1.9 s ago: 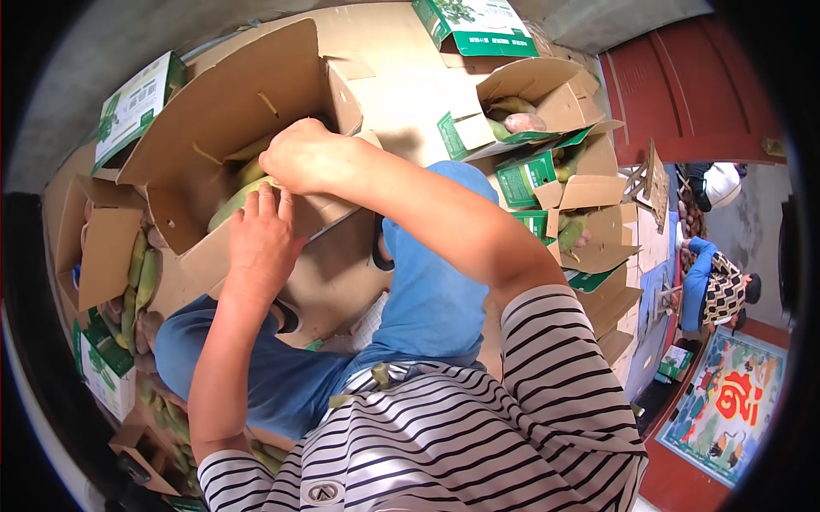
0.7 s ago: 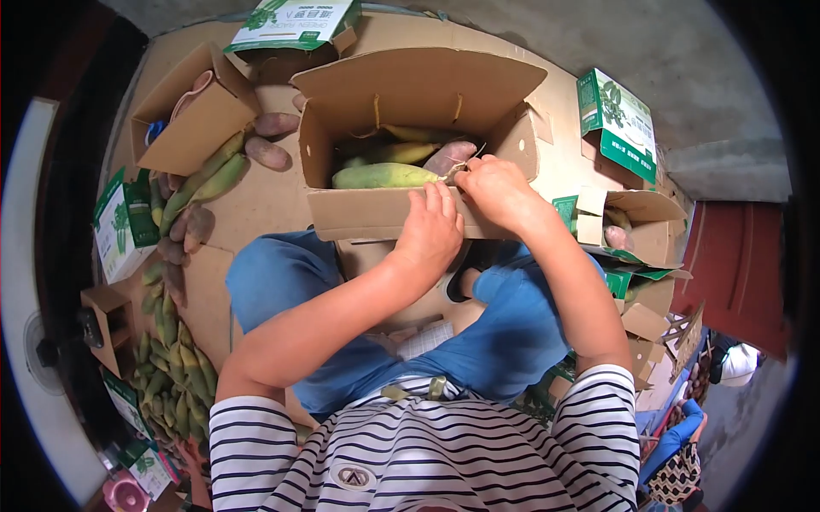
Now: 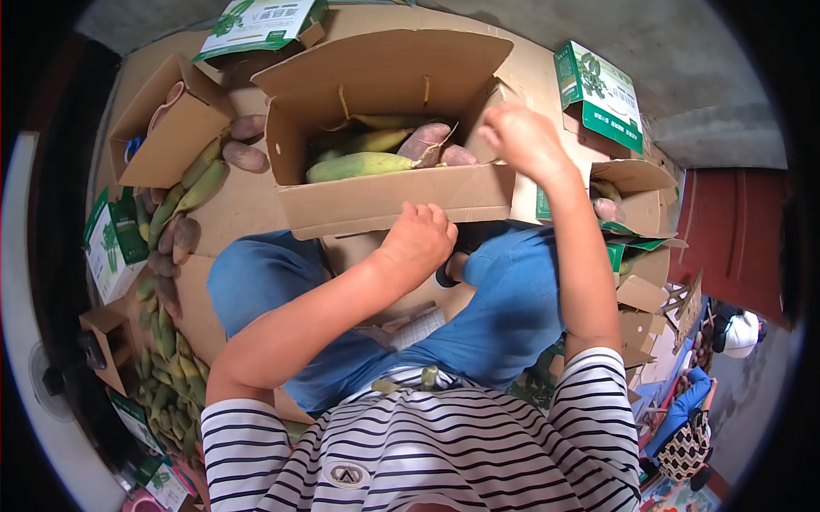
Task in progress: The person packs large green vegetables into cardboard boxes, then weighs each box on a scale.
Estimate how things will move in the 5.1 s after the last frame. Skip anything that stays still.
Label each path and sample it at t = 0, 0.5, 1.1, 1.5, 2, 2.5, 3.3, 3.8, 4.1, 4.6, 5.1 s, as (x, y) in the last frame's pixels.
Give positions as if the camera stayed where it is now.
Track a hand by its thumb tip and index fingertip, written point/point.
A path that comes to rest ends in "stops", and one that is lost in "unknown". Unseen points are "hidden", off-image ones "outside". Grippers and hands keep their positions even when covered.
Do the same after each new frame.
green and white cardboard box packed with radishes: (391, 138) (398, 142) (402, 129) (400, 129) (403, 129) (406, 127) (428, 135) (402, 157) (382, 137) (369, 136) (366, 138)
left hand: (425, 245)/(436, 222) (447, 216)/(476, 184) (414, 151)/(404, 141) (398, 126)/(382, 121) (396, 134)/(380, 128) (396, 164)/(384, 145) (427, 194)/(417, 169) (404, 244)/(418, 197) (402, 188)/(397, 175) (431, 193)/(425, 174) (426, 205)/(416, 177)
right hand: (483, 129)/(496, 128) (537, 96)/(547, 103) (540, 128)/(539, 128) (522, 149)/(513, 150) (516, 154)/(515, 156) (507, 162)/(507, 160) (525, 146)/(510, 145) (512, 175)/(503, 160) (503, 174)/(503, 159) (442, 177)/(436, 167) (421, 182)/(409, 171)

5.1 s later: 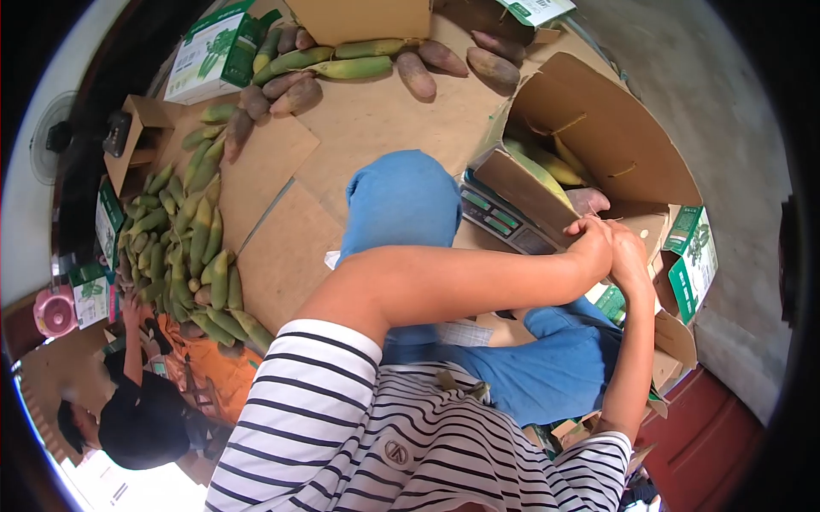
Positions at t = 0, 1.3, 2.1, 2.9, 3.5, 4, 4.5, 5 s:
left hand: (584, 258)/(591, 232) (563, 216)/(570, 207) (564, 214)/(570, 206) (564, 213)/(565, 206) (564, 212)/(565, 211) (561, 214)/(567, 210) (576, 240)/(584, 225) (579, 235)/(582, 226)
right hand: (597, 241)/(592, 225) (593, 241)/(593, 236) (579, 241)/(580, 221) (571, 232)/(571, 217) (588, 242)/(586, 231) (595, 249)/(594, 240) (712, 258)/(706, 250) (694, 278)/(692, 275)

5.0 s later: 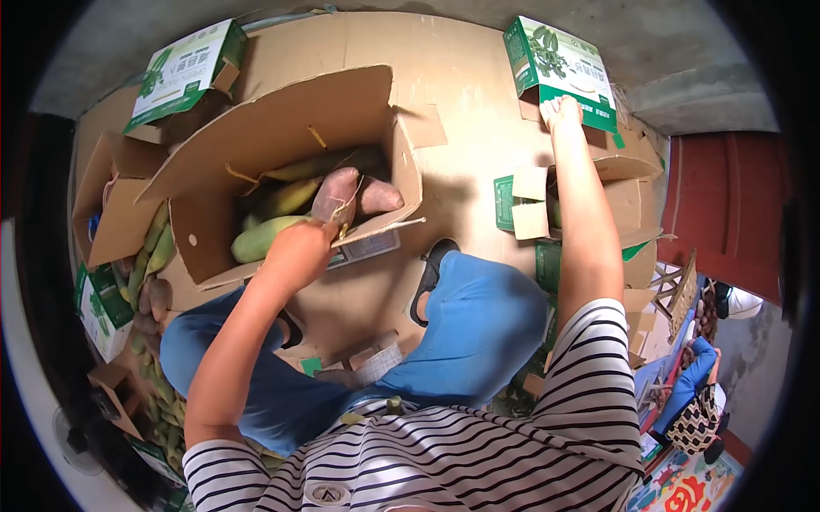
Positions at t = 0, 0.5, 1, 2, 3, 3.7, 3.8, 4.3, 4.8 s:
green and white cardboard box packed with radishes: (295, 186) (298, 190) (298, 191) (289, 189) (239, 230) stops
green and white cardboard box with yellow handles: (561, 74) (559, 73) (557, 74) (502, 49) (78, 341) (147, 369) (147, 357) (165, 332) (171, 358)
left hand: (328, 250)/(325, 238) (319, 252)/(326, 234) (319, 249)/(332, 227) (336, 264)/(327, 213) (100, 401)/(98, 381) (157, 401)/(153, 396) (159, 394)/(156, 388) (174, 369)/(177, 363) (181, 392)/(188, 378)
right hand: (561, 96)/(556, 95) (552, 110)/(556, 113) (556, 113)/(553, 113) (575, 7)/(575, 3) (148, 420)/(144, 418) (212, 385)/(196, 377) (219, 378)/(205, 369) (245, 351)/(235, 339) (291, 226)/(286, 202)

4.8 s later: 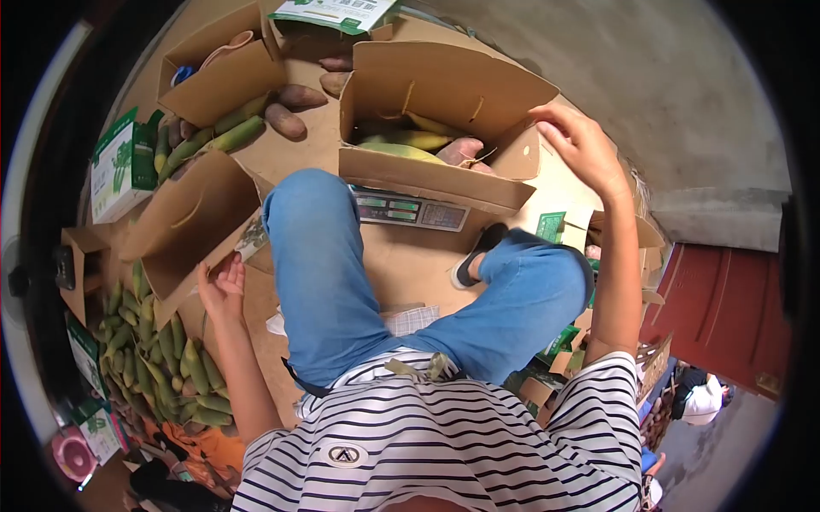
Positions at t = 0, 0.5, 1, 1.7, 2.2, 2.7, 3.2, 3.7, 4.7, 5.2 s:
green and white cardboard box packed with radishes: (436, 128) (450, 129) (448, 128) (468, 117) (599, 158) (601, 189) (587, 168) stops
green and white cardboard box with yellow handles: (199, 230) (308, 159) (308, 159) (308, 159) (308, 159) (308, 159) (308, 159) (308, 159) (225, 157) (406, 97)
left hand: (202, 262)/(217, 252) (364, 94)/(333, 94) (354, 113)/(339, 125) (372, 88)/(362, 96) (555, 135)/(547, 141) (570, 195)/(556, 192) (236, 135)/(233, 134) (248, 263)/(227, 240) (272, 167)/(265, 159) (439, 131)/(439, 118)
right hand: (543, 125)/(536, 115) (534, 157)/(545, 167) (533, 155)/(533, 163) (549, 142)/(546, 149) (656, 177)/(658, 183) (632, 179)/(634, 182) (567, 200)/(566, 194) (511, 196)/(511, 179) (392, 156)/(367, 136) (465, 144)/(467, 131)

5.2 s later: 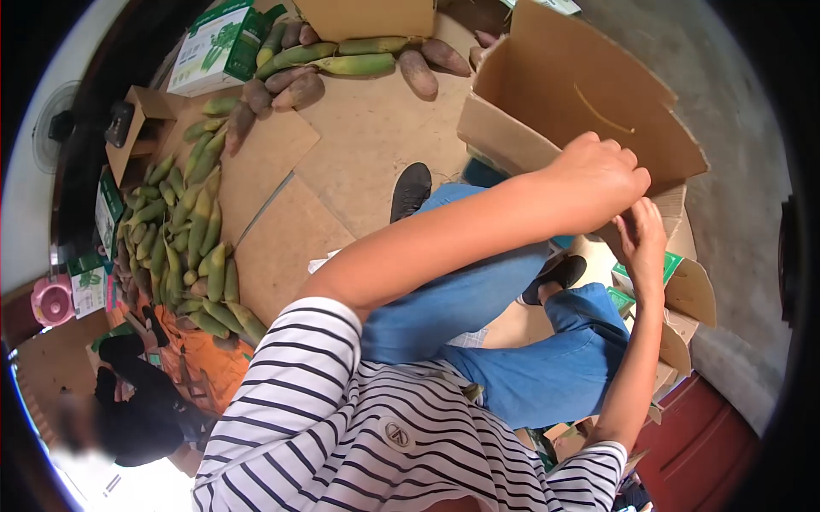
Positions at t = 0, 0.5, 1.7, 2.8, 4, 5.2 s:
green and white cardboard box with yellow handles: (577, 128) (586, 170) (579, 191) (569, 198) stops
large green radish: (357, 64) (357, 64) (357, 64) (347, 91) (405, 160) (405, 160)
purple radish: (299, 92) (299, 92) (299, 92) (299, 92) (303, 89) (366, 177)
left hand: (617, 202)/(623, 188) (417, 139)/(417, 129) (373, 103)/(366, 84) (357, 105)/(364, 79) (309, 93)/(294, 81) (381, 104)/(373, 88)
right hand: (617, 216)/(625, 205) (610, 256)/(622, 247) (583, 251)/(585, 223) (579, 241)/(576, 218) stops

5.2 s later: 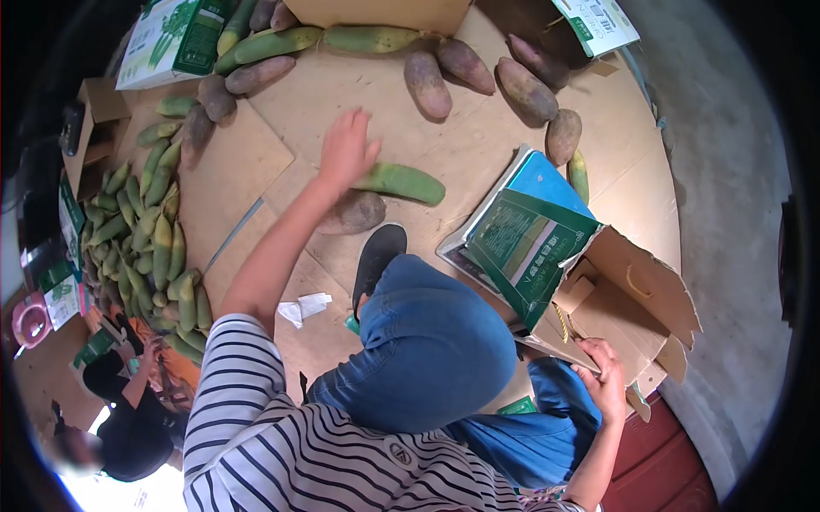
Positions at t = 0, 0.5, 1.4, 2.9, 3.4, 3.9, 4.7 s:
green and white cardboard box with yellow handles: (577, 288) (575, 286) (576, 294) (602, 308) (593, 304) (591, 302) (603, 302)
large green radish: (372, 40) (372, 43) (364, 148) hidden (401, 167) stops
purple radish: (428, 86) (428, 86) (428, 86) (562, 304) (604, 314) (563, 289) hidden
left hand: (376, 139)/(366, 115) (394, 67)/(383, 40) (335, 170)/(335, 141) (573, 394)/(652, 284) (584, 332)/(586, 312) (369, 221)/(366, 192) (371, 284)/(350, 247)
right hand: (575, 368)/(581, 344) (581, 371)/(582, 343) (575, 369)/(582, 345) (577, 372)/(594, 359) (572, 375)/(584, 359) stops

